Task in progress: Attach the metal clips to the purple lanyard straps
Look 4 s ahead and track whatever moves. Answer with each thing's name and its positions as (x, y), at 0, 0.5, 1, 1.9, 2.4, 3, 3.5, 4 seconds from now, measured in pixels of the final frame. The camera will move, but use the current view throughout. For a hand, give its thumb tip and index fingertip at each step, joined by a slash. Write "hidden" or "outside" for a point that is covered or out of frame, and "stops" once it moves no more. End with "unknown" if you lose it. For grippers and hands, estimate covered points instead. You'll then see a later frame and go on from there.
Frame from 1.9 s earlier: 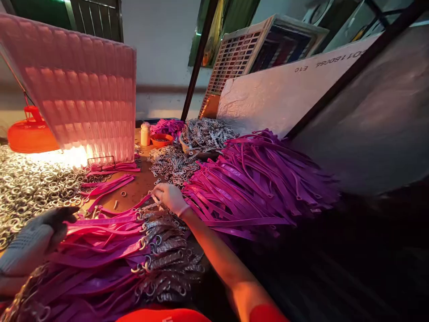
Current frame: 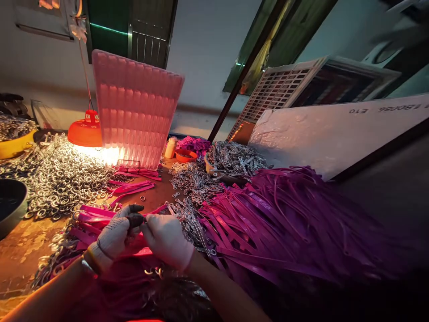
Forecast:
purple lanyard strap: (134, 189) (143, 184) (142, 186) (129, 227) (128, 232) hidden hidden hidden
metal clip: (144, 220) (151, 222) (160, 207) (142, 214) (139, 222) hidden hidden hidden
metal clip: hidden hidden hidden hidden hidden (176, 197) (156, 203) (136, 208)
handful of metal rings: hidden hidden hidden hidden hidden (117, 216) (121, 219) (124, 224)
left hand: (141, 219)/(142, 208) (154, 177)/(151, 176) (152, 179)/(151, 183) (133, 225)/(140, 223) (126, 222)/(128, 226) (121, 194)/(129, 200) (122, 194)/(133, 200) (130, 219)/(134, 212)
right hand: (144, 223)/(148, 227) (150, 220)/(151, 229) (160, 206)/(156, 202) (139, 221)/(142, 209) (135, 227)/(143, 223) (176, 197)/(177, 198) (157, 199)/(153, 197) (137, 212)/(131, 203)

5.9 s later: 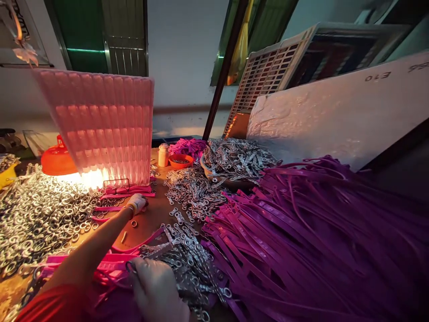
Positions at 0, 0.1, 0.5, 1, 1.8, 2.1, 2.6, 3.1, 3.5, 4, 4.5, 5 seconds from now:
purple lanyard strap: hidden (131, 211) (109, 241) (115, 270) (119, 283) (114, 283) (112, 290) hidden hidden hidden hidden hidden
purple lanyard strap: hidden hidden hidden hidden hidden hidden hidden (114, 220) (114, 220) (114, 220) (114, 220) (124, 216)
metal clip: (131, 267) (133, 262) (134, 241) (124, 267) (122, 272) (121, 273) (119, 284) hidden hidden hidden hidden hidden
metal clip: hidden hidden hidden hidden hidden hidden hidden hidden (177, 221) (136, 248) (110, 275) (149, 248)
right hand: (129, 271)/(131, 273) (133, 264)/(131, 261) (134, 241)/(128, 235) (131, 271)/(127, 265) (126, 273)/(119, 263) (115, 284)/(122, 267) (115, 291)/(126, 282) (168, 229)/(172, 222) (172, 220)/(176, 217) (138, 244)/(135, 235) (111, 285)/(112, 291) (147, 253)/(144, 258)

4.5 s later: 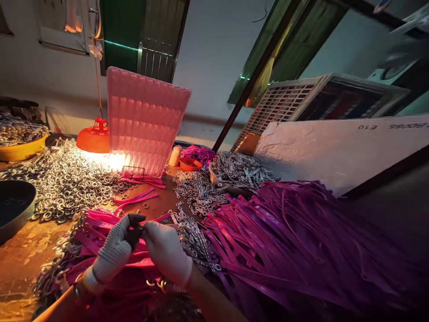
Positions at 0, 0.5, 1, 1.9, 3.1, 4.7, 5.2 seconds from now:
purple lanyard strap: (136, 196) (144, 195) (143, 199) (133, 239) hidden hidden hidden
metal clip: (143, 226) (172, 216) (164, 220) (147, 228) hidden hidden hidden
metal clip: hidden hidden hidden hidden hidden (198, 219) (205, 227)
handful of metal rings: hidden hidden hidden hidden (85, 181) hidden (126, 201)
left hand: (140, 235)/(143, 219) (164, 192)/(163, 193) (160, 193)/(158, 196) (138, 236)/(142, 239) (92, 181)/(90, 183) unknown
right hand: (144, 232)/(144, 237) (171, 218)/(166, 222) (165, 223)/(161, 213) (147, 232)/(146, 219) (149, 251)/(153, 244) (197, 225)/(196, 224) (206, 226)/(203, 226)

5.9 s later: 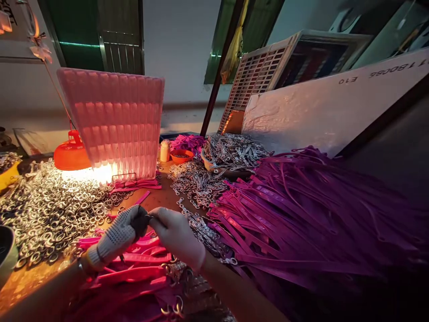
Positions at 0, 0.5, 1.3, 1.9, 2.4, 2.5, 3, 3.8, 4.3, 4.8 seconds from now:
purple lanyard strap: (141, 199) (141, 199) (142, 202) (133, 230) (134, 237) (135, 240) (136, 243) (135, 235) hidden hidden
metal clip: (149, 216) (157, 182) (167, 204) (146, 217) (142, 220) (142, 221) (142, 227) (156, 226) hidden hidden
metal clip: hidden hidden hidden hidden hidden hidden hidden hidden (183, 222) (152, 245)
handful of metal rings: (142, 221) (142, 184) hidden hidden hidden hidden hidden hidden hidden hidden
left hand: (146, 223)/(143, 226) (144, 183)/(149, 186) (154, 197)/(154, 200) (137, 224)/(137, 228) (136, 231)/(138, 234) (136, 233)/(137, 236) (135, 232)/(138, 238) (135, 222)/(135, 227) (146, 230)/(139, 239) (142, 262)/(143, 267)
right hand: (151, 218)/(148, 223) (158, 181)/(158, 189) (167, 204)/(162, 205) (148, 220)/(146, 218) (144, 222)/(141, 219) (144, 221)/(141, 218) (142, 230)/(146, 225) (164, 241)/(159, 231) (183, 234)/(181, 213) (150, 266)/(147, 247)

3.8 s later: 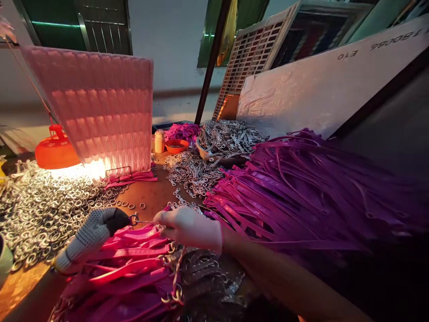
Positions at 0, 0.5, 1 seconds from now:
metal clip: hidden (179, 215) (148, 243)
left hand: (129, 220)/(130, 225) (141, 227)/(135, 237) (138, 262)/(140, 266)
right hand: (161, 237)/(155, 227) (179, 227)/(176, 206) (147, 264)/(143, 245)

